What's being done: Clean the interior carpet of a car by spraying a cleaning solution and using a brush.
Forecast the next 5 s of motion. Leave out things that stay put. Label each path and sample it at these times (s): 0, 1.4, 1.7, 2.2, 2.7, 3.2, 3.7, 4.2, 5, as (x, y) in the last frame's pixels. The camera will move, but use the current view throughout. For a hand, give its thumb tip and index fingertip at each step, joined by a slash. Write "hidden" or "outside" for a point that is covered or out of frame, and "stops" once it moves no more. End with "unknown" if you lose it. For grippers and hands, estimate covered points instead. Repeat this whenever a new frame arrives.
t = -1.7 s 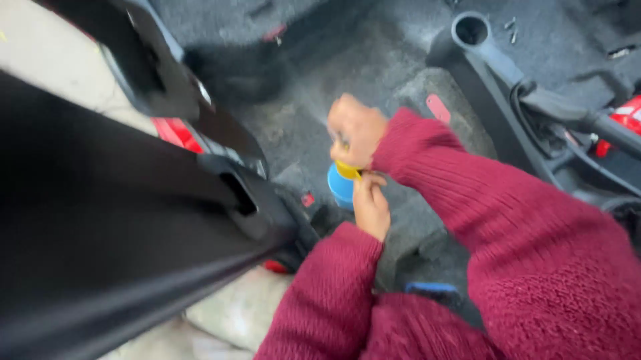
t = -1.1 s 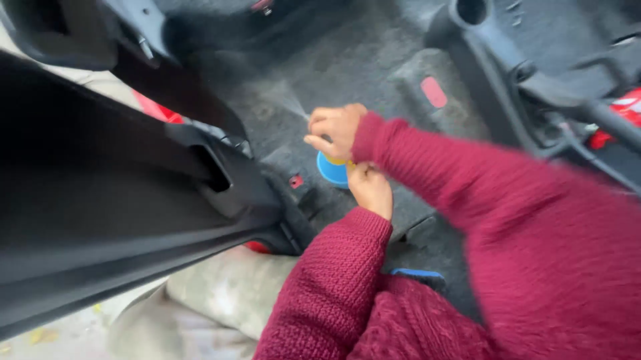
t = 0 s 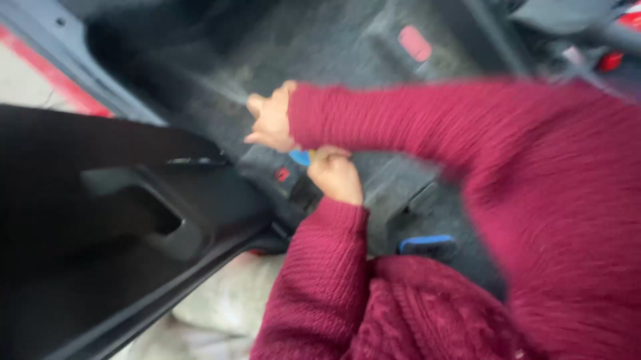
blue and yellow pump sprayer: (302, 155) (288, 154) (280, 154) (272, 150) (281, 122) (322, 161) (355, 165) (397, 166) (382, 111)
left hand: (329, 155)/(339, 150) (317, 152)/(324, 146) (312, 147)/(316, 141) (305, 143)/(310, 137) (290, 138)/(290, 134) (339, 165)/(325, 155) (359, 180)/(349, 157) (382, 131)/(375, 147) (376, 52)/(370, 59)
right hand: (251, 141)/(270, 132) (251, 135)/(257, 125) (230, 134)/(239, 122) (240, 138)/(237, 138) (297, 133)/(309, 130) (337, 162)/(337, 168) (362, 165)/(362, 167) (411, 167)/(409, 167) (405, 110)/(397, 119)

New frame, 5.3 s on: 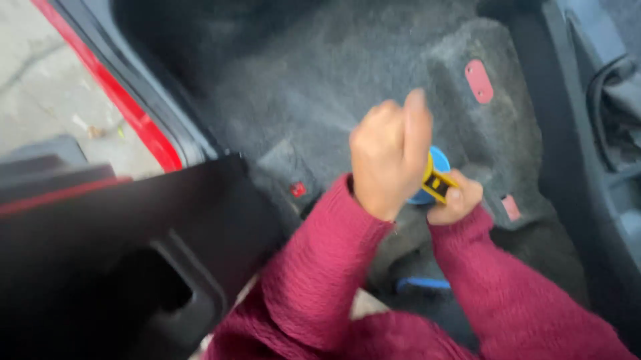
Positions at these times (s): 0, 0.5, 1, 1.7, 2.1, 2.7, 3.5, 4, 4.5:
blue and yellow pump sprayer: (430, 173) (441, 203) (438, 188) (414, 179) (414, 185) (416, 186) (504, 257) (505, 218) (455, 178)
left hand: (444, 124)/(432, 137) (439, 153)/(440, 143) (446, 162)/(435, 162) (369, 150)/(385, 145) (371, 159)/(384, 152) (371, 158)/(383, 150) (399, 252)/(409, 237) (377, 245)/(382, 233) (501, 158)/(507, 126)
right hand: (451, 181)/(436, 180) (445, 190)/(436, 184) (453, 185)/(441, 190) (455, 193)/(452, 203) (454, 198)/(450, 204) (456, 201)/(452, 207) (588, 259)/(548, 232) (575, 213)/(543, 208) (462, 173)/(452, 167)

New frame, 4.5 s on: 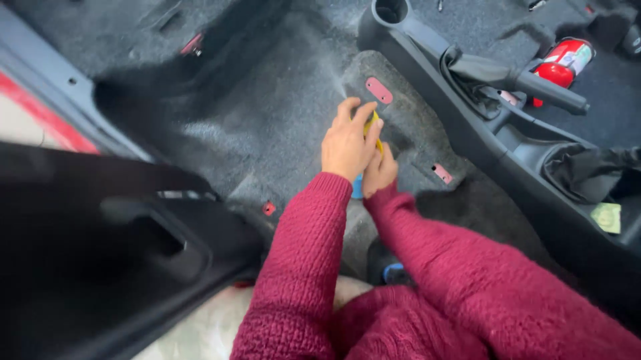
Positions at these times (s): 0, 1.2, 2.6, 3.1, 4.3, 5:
blue and yellow pump sprayer: (367, 150) (369, 139) (423, 177) (424, 184) (422, 179) (422, 171)
left hand: (379, 121)/(374, 101) (367, 135)/(361, 121) (287, 222)/(289, 219) (305, 225)/(305, 220) (299, 228)/(300, 224) (296, 226)/(297, 223)
right hand: (374, 148)/(369, 148) (398, 137)/(385, 131) (460, 155)/(442, 162) (454, 163)/(436, 171) (455, 154)/(434, 155) (459, 148)/(437, 146)

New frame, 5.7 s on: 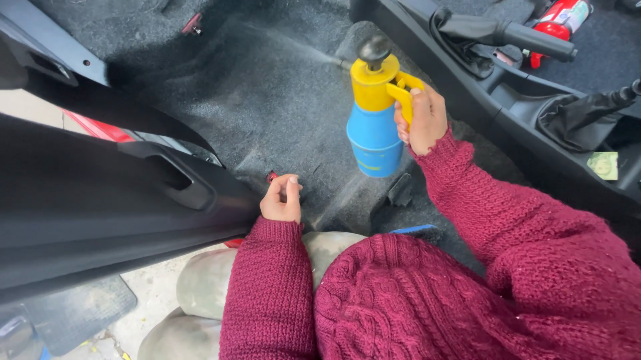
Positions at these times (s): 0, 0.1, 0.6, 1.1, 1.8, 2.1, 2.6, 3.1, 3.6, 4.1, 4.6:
blue and yellow pump sprayer: (375, 112) (370, 114) (358, 124) (369, 114) (370, 107) (392, 91) (365, 120) (349, 145) (369, 189) (381, 198) (377, 200)
left hand: (294, 181)/(295, 179) (294, 180)/(295, 179) (294, 181)/(295, 179) (293, 180)/(295, 179) (292, 180)/(294, 179) (291, 180)/(293, 178) (290, 180)/(292, 179) (289, 181)/(292, 179) (367, 162)/(355, 154) (372, 174)/(358, 179) (341, 162)/(338, 174)
right hand: (414, 89)/(395, 97) (407, 93)/(385, 96) (392, 107)/(372, 105) (406, 97)/(385, 85) (417, 87)/(394, 89) (443, 73)/(422, 86) (410, 103)/(385, 95) (375, 136)/(365, 143) (388, 196)/(381, 196) (409, 232)/(409, 217) (415, 234)/(412, 221)

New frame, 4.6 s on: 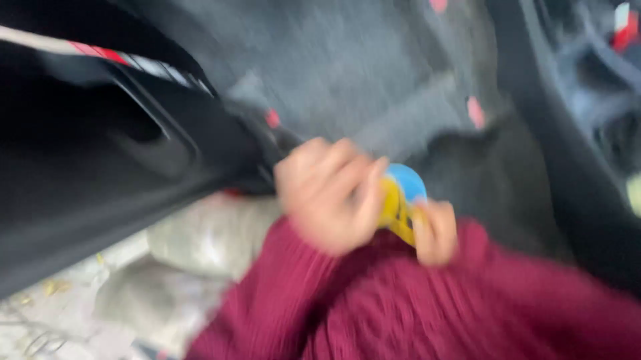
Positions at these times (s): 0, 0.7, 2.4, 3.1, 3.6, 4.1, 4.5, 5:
blue and yellow pump sprayer: (397, 199) (405, 169) hidden (310, 12) (306, 14) (341, 47) (366, 71) (383, 95)
left hand: (378, 165)/(369, 179) (366, 118)/(369, 154) (233, 230)/(242, 220) unknown
right hand: (419, 232)/(420, 217) (428, 195)/(418, 192) unknown

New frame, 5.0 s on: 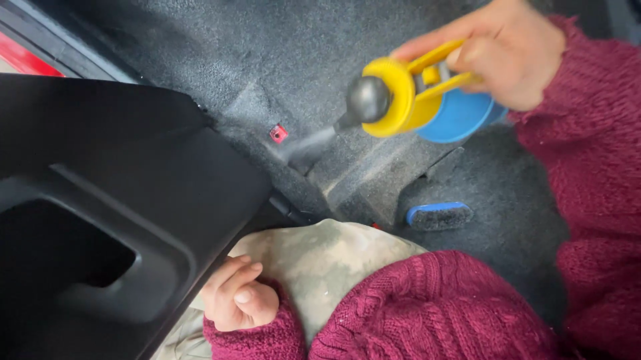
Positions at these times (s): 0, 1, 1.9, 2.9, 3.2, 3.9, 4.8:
blue and yellow pump sprayer: (426, 100) (431, 122) (440, 96) (512, 80) (515, 95) (516, 108) (607, 182)
left hand: (238, 288)/(251, 265) (249, 283)/(259, 264) (248, 282)/(258, 264) (254, 286)/(261, 269) (255, 292)/(263, 267) (254, 294)/(264, 267) (398, 239)/(390, 228)
right hand: (468, 61)/(408, 58) (471, 82)/(409, 74) (474, 55)/(426, 44) (572, 61)/(549, 39) (590, 79)/(580, 57) (615, 88)/(545, 56) outside

